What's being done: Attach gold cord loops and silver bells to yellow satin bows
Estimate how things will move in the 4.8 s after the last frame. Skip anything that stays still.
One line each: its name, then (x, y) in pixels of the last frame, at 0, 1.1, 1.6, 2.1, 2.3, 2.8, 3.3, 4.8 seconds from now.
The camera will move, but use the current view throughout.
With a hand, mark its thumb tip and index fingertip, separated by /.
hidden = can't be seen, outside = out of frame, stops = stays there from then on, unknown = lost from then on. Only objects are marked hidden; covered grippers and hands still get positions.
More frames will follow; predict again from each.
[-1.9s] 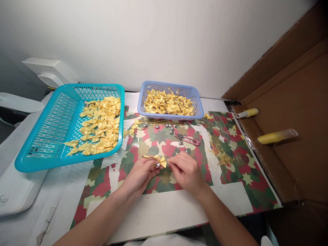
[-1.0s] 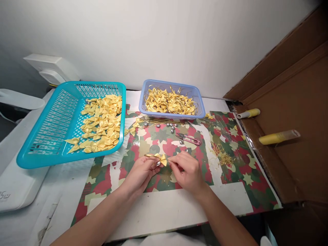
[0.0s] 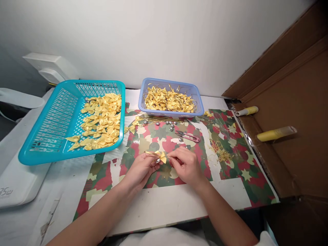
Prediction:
yellow satin bow with gold cord and silver bell: (161, 156) (161, 156) (160, 155) (159, 154) (159, 153) (156, 152) (159, 154) (161, 158)
left hand: (162, 157)/(160, 157) (163, 156)/(159, 156) (162, 155)/(156, 156) (162, 154)/(156, 156) (160, 152)/(153, 155) (157, 151)/(152, 155) (158, 155)/(158, 159) (162, 157)/(161, 160)
right hand: (171, 156)/(167, 162) (167, 157)/(165, 161) (165, 158)/(163, 160) (171, 160)/(165, 156) (171, 156)/(169, 151) (169, 163)/(166, 162) (171, 169)/(165, 169) (167, 157)/(164, 159)

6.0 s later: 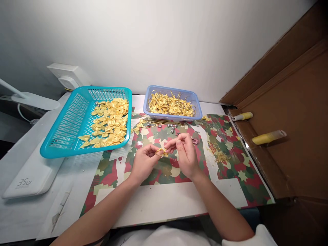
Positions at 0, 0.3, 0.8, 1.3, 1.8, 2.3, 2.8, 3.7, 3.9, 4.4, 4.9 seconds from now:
right hand: (178, 140)/(176, 144) (180, 139)/(178, 143) (177, 142)/(175, 147) (180, 144)/(177, 148) (178, 143)/(177, 146) (174, 150)/(171, 153) (172, 151)/(170, 155) (174, 140)/(165, 139) (173, 139)/(166, 137) (173, 144)/(167, 146) (174, 145)/(170, 145)

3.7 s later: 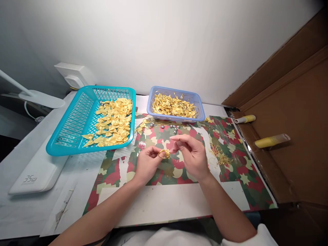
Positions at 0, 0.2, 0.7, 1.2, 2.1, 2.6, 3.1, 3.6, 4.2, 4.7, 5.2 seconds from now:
left hand: (168, 152)/(163, 155) (168, 152)/(164, 154) (169, 157)/(165, 158) (169, 154)/(166, 152) (168, 155)/(166, 155) (169, 155)/(167, 155) (170, 156)/(168, 158) (168, 156)/(165, 157) (170, 154)/(169, 154) (173, 160)/(170, 154) (172, 157)/(170, 152)
right hand: (179, 141)/(170, 140) (177, 140)/(170, 138) (177, 145)/(171, 147) (178, 146)/(174, 146) (180, 144)/(177, 144) (175, 154)/(173, 155) (172, 153)/(171, 156) (170, 157)/(169, 164) (183, 155)/(179, 160) (186, 155)/(189, 155) (181, 153)/(179, 151)

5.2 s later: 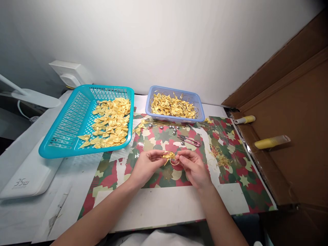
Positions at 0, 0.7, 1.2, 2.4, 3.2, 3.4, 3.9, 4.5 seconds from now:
left hand: (171, 159)/(169, 153) (169, 155)/(166, 152) (169, 155)/(165, 157) (169, 155)/(165, 158) (168, 155)/(164, 157) (168, 155)/(163, 157) (168, 155)/(164, 157) (167, 151)/(162, 160)
right hand: (180, 155)/(178, 153) (175, 160)/(175, 168) (174, 161)/(175, 169) (171, 162)/(170, 170) stops

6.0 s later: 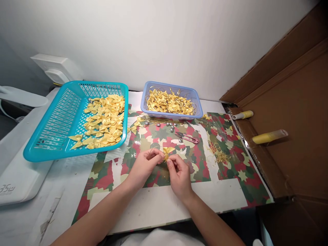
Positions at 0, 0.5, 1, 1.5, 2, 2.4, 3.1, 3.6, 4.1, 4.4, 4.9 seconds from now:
yellow satin bow with gold cord and silver bell: (167, 152) (165, 154) (165, 154) (165, 153) (165, 152) (166, 152) (168, 152) (168, 152) (167, 152) (167, 157) (165, 160)
right hand: (169, 160)/(166, 166) (169, 160)/(166, 167) (170, 161)/(167, 167) (169, 161)/(167, 168) (168, 161)/(167, 168) (169, 161)/(168, 167) (169, 157)/(168, 163) (168, 158)/(166, 164) (182, 146)/(176, 145) (167, 150)/(166, 156) (168, 157)/(167, 162)

